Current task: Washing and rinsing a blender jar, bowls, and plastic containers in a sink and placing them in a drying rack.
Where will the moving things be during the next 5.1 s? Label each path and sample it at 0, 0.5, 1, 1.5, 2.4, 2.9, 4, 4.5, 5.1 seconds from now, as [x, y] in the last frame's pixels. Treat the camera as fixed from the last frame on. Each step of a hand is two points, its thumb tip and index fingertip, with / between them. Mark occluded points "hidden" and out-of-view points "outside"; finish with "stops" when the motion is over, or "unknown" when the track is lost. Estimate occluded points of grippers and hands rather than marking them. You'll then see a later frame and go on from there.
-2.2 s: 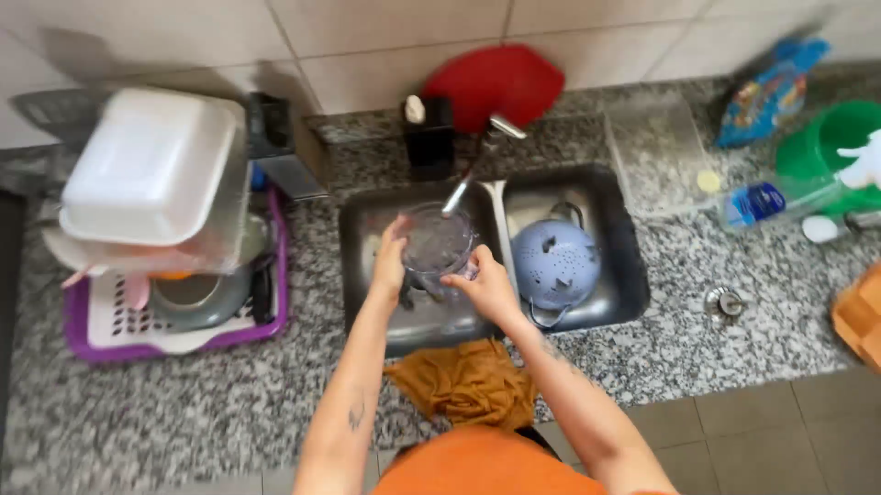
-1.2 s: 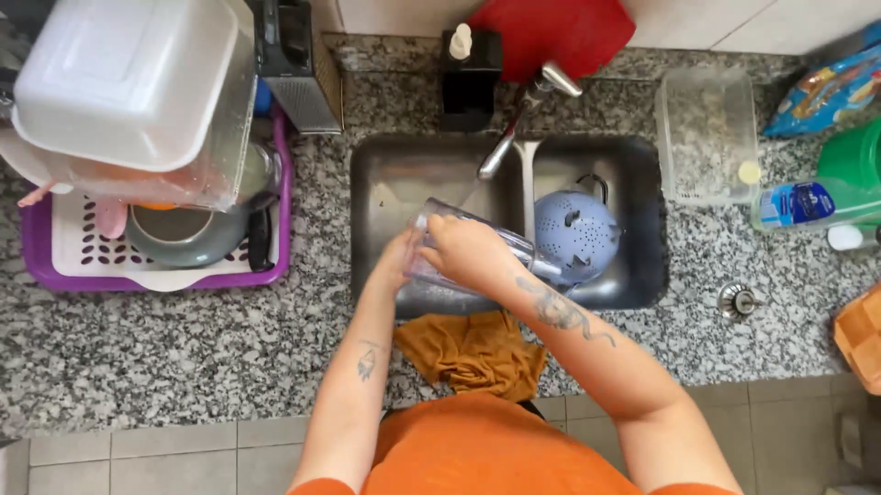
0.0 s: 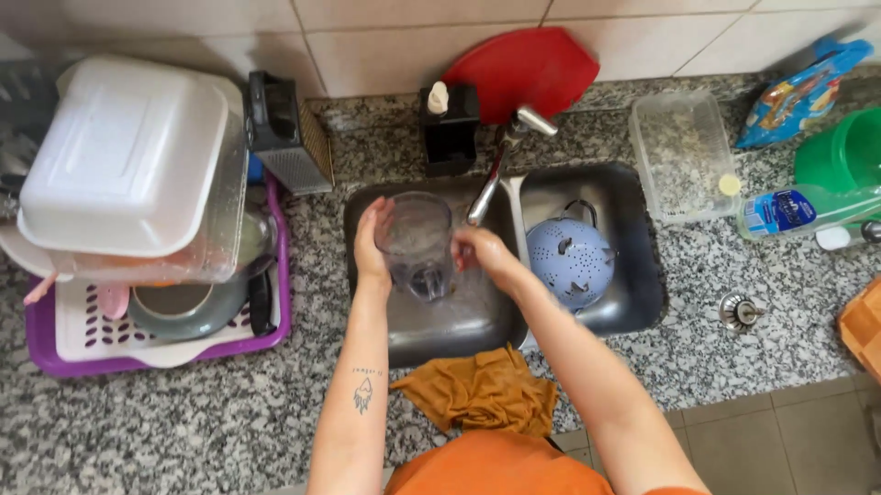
clear blender jar: [418, 245] [493, 255] [472, 268] [458, 262] [511, 293] [433, 304] [467, 236] [466, 234] [460, 230]
left hand: [370, 207]/[381, 196] [454, 234]/[456, 240] [454, 219]/[483, 252] [399, 268]/[406, 265] [450, 338]/[417, 299] [442, 331]/[354, 311] [411, 240]/[404, 259] [415, 212]/[432, 213] [416, 203]/[436, 203]
right hand: [456, 228]/[453, 249] [543, 251]/[536, 258] [520, 254]/[515, 265] [468, 280]/[483, 281] [555, 324]/[564, 328] [461, 334]/[456, 342] [467, 257]/[470, 235] [441, 259]/[438, 262] [444, 261]/[436, 264]

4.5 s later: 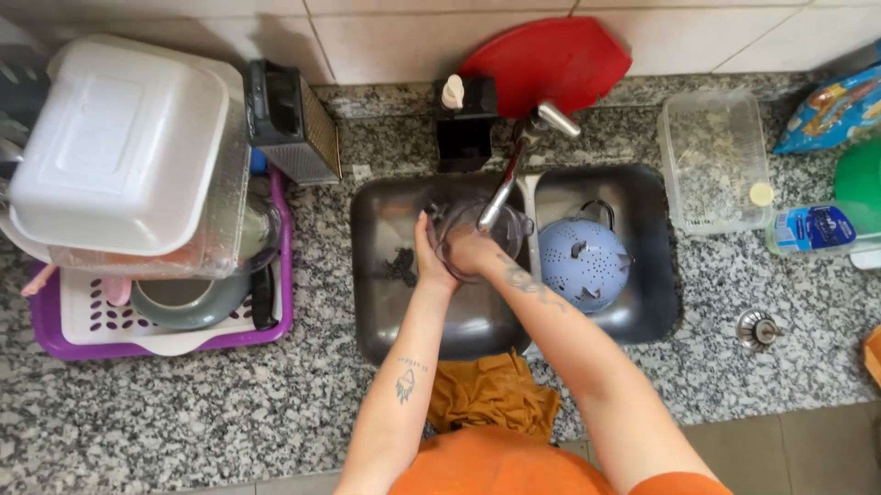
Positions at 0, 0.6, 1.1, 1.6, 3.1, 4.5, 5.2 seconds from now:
clear blender jar: [475, 234] [469, 229] [439, 230] [447, 236] [473, 244] [470, 253] [463, 241]
yellow sponge: [452, 279] [452, 279] [452, 279] hidden [453, 227] hidden [562, 299]
left hand: [423, 209]/[442, 208] [425, 200]/[446, 199] [390, 203]/[406, 208] [403, 209]/[411, 221] [433, 208]/[449, 217] [440, 243]/[469, 253] [409, 285]/[415, 300]
right hand: [448, 259]/[444, 260] [450, 261]/[443, 262] [476, 295]/[477, 298] [477, 274]/[483, 272] [484, 242]/[479, 237] [508, 305]/[514, 244] [480, 271]/[506, 258]

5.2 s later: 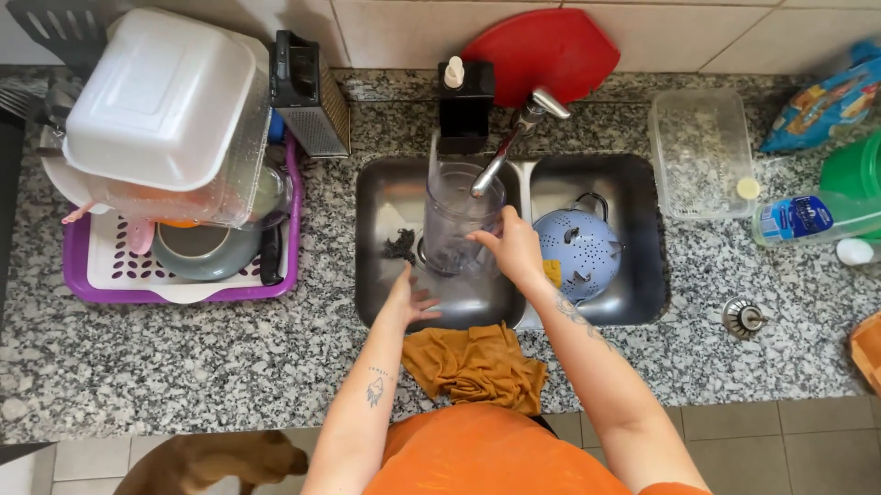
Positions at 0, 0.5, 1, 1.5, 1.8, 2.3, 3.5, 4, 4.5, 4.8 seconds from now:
clear blender jar: [460, 220] [434, 250] [381, 153] [397, 104] stops
clear rectangular plastic container: [702, 153] [702, 153] [702, 153] [702, 153] [702, 153] [702, 153] [511, 233] [452, 244] [501, 246] [489, 250]
yellow sponge: [549, 272] [516, 272] [490, 283] [463, 295] stops
left hand: [406, 258]/[412, 278] [411, 248]/[356, 229] [413, 153]/[342, 98] [448, 57]/[383, 57] [452, 89]/[384, 58] [429, 303]/[424, 293] [450, 255]/[444, 236] [398, 256]/[391, 240] [436, 271]/[436, 260] [429, 273]/[424, 252]
right hand: [470, 237]/[497, 227] [475, 258]/[458, 283] [440, 268]/[429, 271] [518, 309]/[511, 307] [505, 314]/[488, 305] [616, 273]/[621, 272] [583, 271]/[594, 248] [522, 280]/[525, 265] [576, 275]/[577, 247] [567, 282]/[570, 254]

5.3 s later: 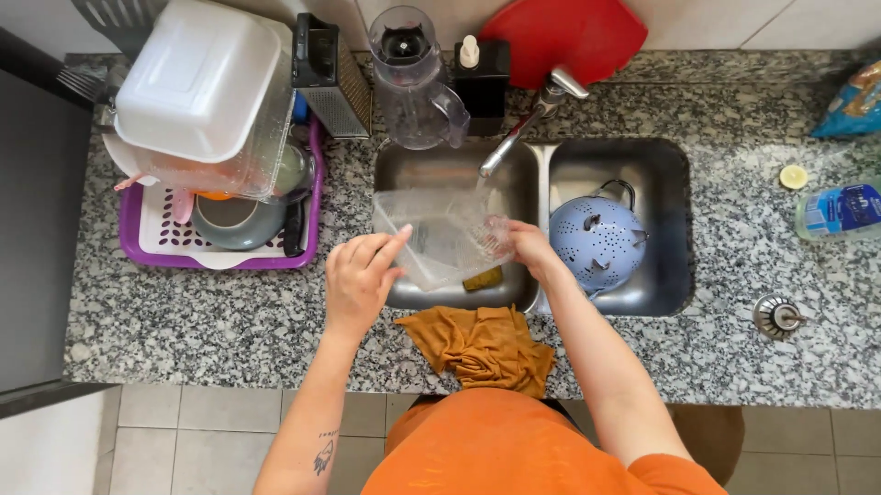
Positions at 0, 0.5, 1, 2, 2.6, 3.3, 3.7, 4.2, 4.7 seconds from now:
clear rectangular plastic container: [440, 237] [443, 224] [502, 202] [591, 224] [644, 256] [157, 67] [178, 50] [145, 60] [156, 103]
left hand: [404, 270]/[404, 235] [379, 211]/[382, 219] [431, 198]/[429, 197] [459, 261]/[458, 256] [444, 285]/[446, 271] [58, 102]/[39, 95] [72, 58]/[83, 76] [39, 65]/[30, 69] [312, 179]/[307, 156]
right hand: [499, 235]/[495, 223] [497, 215]/[512, 203] [555, 210]/[576, 193] [618, 227]/[657, 223] [686, 266]/[724, 260] [519, 218]/[540, 172] [563, 241]/[579, 218] [549, 251]/[560, 232] [511, 274]/[510, 265]

